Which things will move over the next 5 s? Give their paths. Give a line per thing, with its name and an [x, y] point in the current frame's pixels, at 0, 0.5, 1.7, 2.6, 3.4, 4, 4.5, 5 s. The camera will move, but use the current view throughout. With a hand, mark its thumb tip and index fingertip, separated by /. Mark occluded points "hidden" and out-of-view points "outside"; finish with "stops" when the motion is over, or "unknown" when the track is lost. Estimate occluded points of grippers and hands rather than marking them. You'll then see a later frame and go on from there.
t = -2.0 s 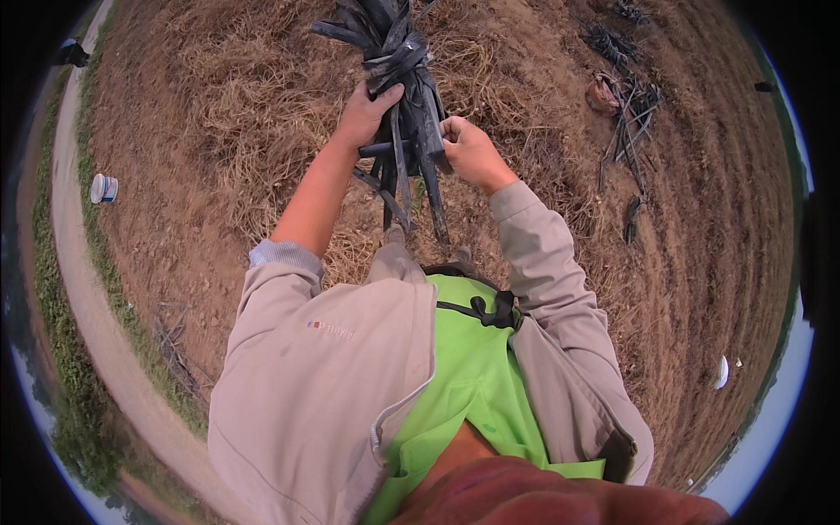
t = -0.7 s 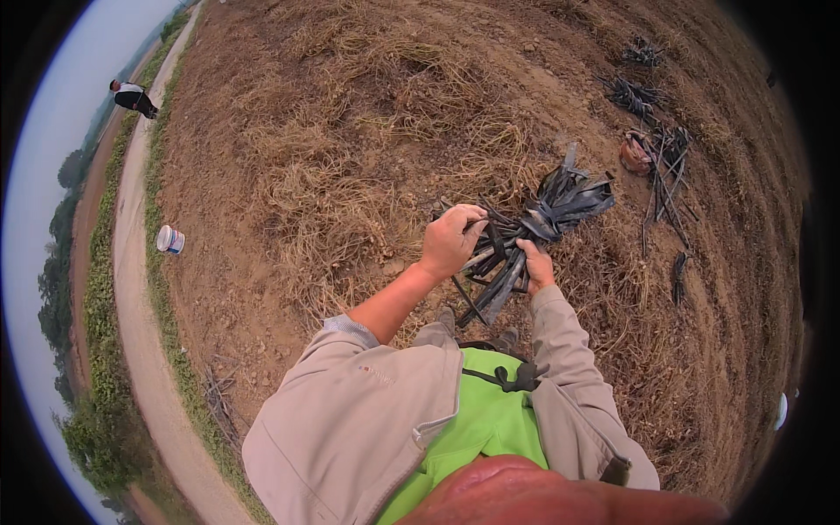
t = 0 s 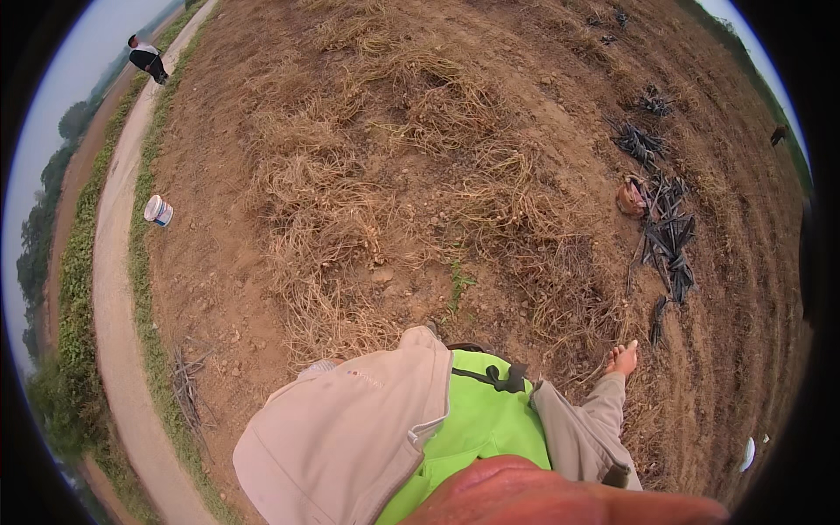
left hand: [353, 365]/[346, 363] [377, 299]/[372, 298] [453, 286]/[451, 285] [496, 321]/[493, 317] [538, 363]/[534, 357] [587, 394]/[584, 384] [566, 390]/[564, 378] [595, 392]/[595, 383]
right hand: [637, 341]/[627, 343] [574, 369]/[568, 377] [548, 395]/[540, 399] [367, 410]/[364, 412] [406, 455]/[404, 453] [404, 474]/[402, 474] outside outside

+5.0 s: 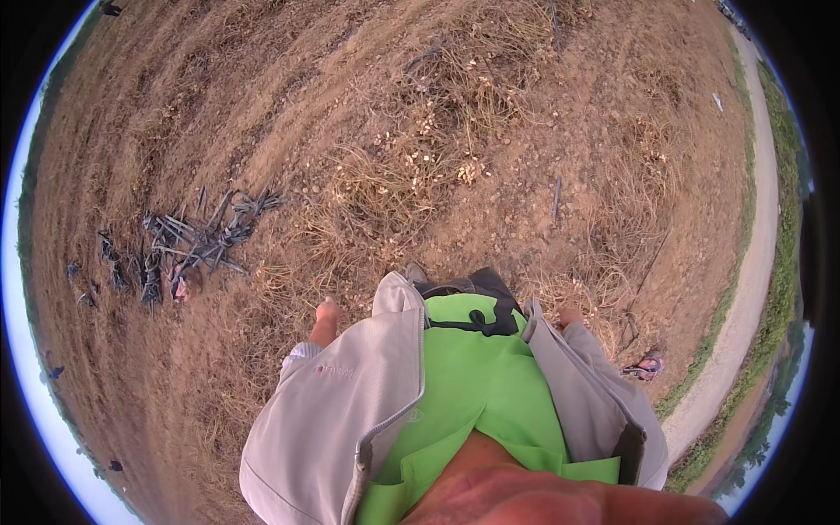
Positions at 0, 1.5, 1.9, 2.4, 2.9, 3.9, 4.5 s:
long black drip tape strip: [420, 60] [420, 60] [420, 60] [420, 60] [411, 53] outside [290, 16]
left hand: [339, 305]/[332, 304] [333, 43]/[329, 48] [342, 34]/[337, 37] [395, 86]/[387, 88] [395, 72]/[393, 76] outside outside/[302, 0]
right hand: [553, 314]/[557, 314] [434, 242]/[436, 256] [420, 125]/[421, 134] [323, 219]/[323, 229] [320, 184]/[319, 193] [358, 42]/[348, 54] [340, 33]/[337, 28]

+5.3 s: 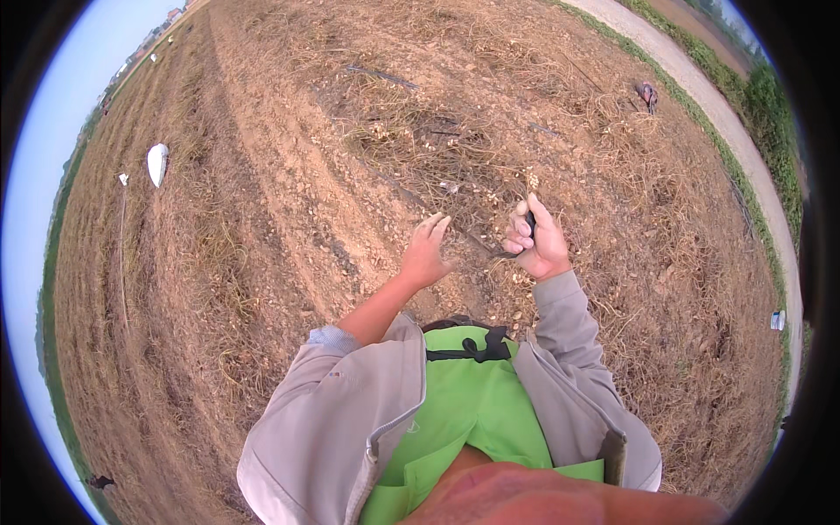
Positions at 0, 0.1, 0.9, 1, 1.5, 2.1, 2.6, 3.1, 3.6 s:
long black drip tape strip: [496, 253] [495, 253] [443, 233] [441, 227] [401, 217] [436, 222] [537, 269] [427, 211] [522, 212]
left hand: [452, 258]/[445, 219] [462, 256]/[459, 219] [402, 205]/[401, 201] [394, 194]/[392, 190] [391, 206]/[389, 217] [436, 243]/[428, 223] [378, 165]/[374, 163] [429, 218]/[416, 221] [449, 231]/[450, 217]
right hand: [534, 194]/[524, 211] [531, 197]/[522, 212] [561, 233]/[554, 269] [559, 245]/[551, 282] [427, 202]/[413, 229] [469, 183]/[461, 203] [662, 290]/[642, 316] [449, 196]/[434, 218] [560, 219]/[551, 247]

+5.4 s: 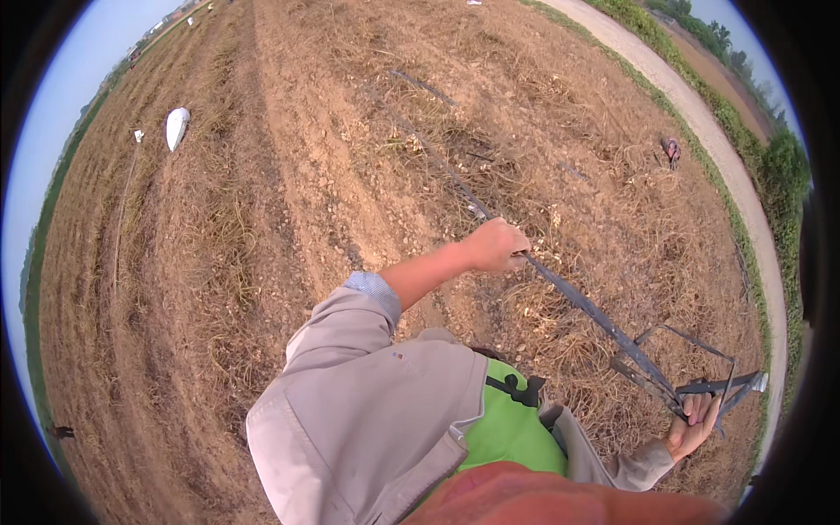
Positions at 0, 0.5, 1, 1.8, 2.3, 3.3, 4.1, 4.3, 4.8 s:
long black drip tape strip: [667, 383] [630, 339] [498, 261] [698, 394] [592, 279] [670, 325] [558, 270] [515, 248] [509, 256]
left hand: [518, 263]/[516, 253] [458, 227]/[441, 244] [505, 257]/[484, 262] [493, 239]/[487, 232] [481, 225]/[472, 235] [540, 260]/[546, 248] [524, 229]/[514, 229] [513, 230]/[498, 231] [509, 240]/[501, 242]
right hand: [715, 398]/[712, 391] [654, 318]/[641, 328] [513, 245]/[500, 265] [733, 426]/[723, 426] [588, 275]/[580, 285] [717, 358]/[706, 365] [564, 252]/[558, 261] [521, 231]/[514, 245] [510, 244]/[500, 253]

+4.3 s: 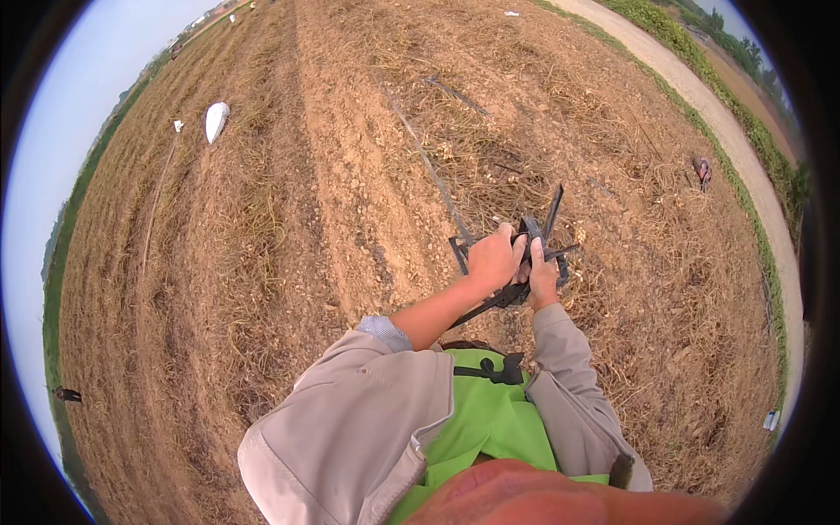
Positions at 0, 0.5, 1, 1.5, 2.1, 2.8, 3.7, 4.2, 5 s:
long black drip tape strip: [525, 257] [518, 266] [556, 270] [709, 433] [520, 248] [667, 332] [525, 250] [517, 234] [662, 316]
left hand: [523, 239]/[509, 239] [518, 249]/[511, 251] [508, 274]/[512, 251] [503, 266]/[488, 262] [525, 287]/[519, 286] [488, 271]/[487, 260] [506, 229]/[489, 228] [509, 267]/[508, 250] [538, 297]/[561, 262]
right hand: [531, 241]/[525, 255] [521, 253]/[510, 262] [594, 263]/[579, 283] [742, 432]/[730, 435] [523, 254]/[520, 250] [706, 355]/[691, 370] [518, 254]/[522, 253] [513, 239]/[505, 240] [691, 334]/[679, 354]

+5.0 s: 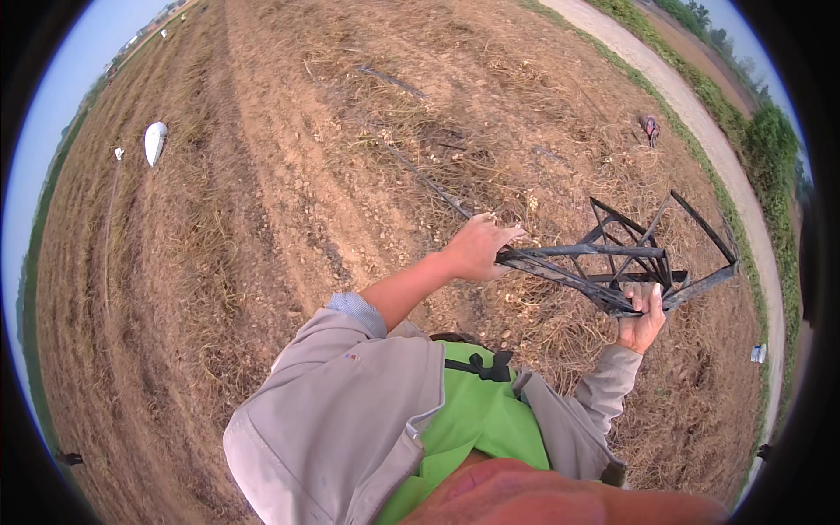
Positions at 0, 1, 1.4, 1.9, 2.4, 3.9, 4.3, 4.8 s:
long black drip tape strip: [630, 273] [469, 202] [440, 215] [542, 189] [493, 181] [410, 177] [403, 175] [385, 187]
left hand: [500, 271]/[519, 233] [438, 202]/[428, 209] [440, 222]/[431, 226] [355, 227]/[344, 224] [436, 212]/[422, 208] [435, 242]/[420, 204] [417, 228]/[404, 211] [394, 225]/[386, 212]
right hand: [663, 286]/[654, 307] [465, 206]/[465, 218] [443, 188]/[434, 202] [570, 161]/[560, 168] [457, 168]/[467, 177] [394, 220]/[392, 214] [371, 213]/[378, 201] [366, 240]/[383, 226]

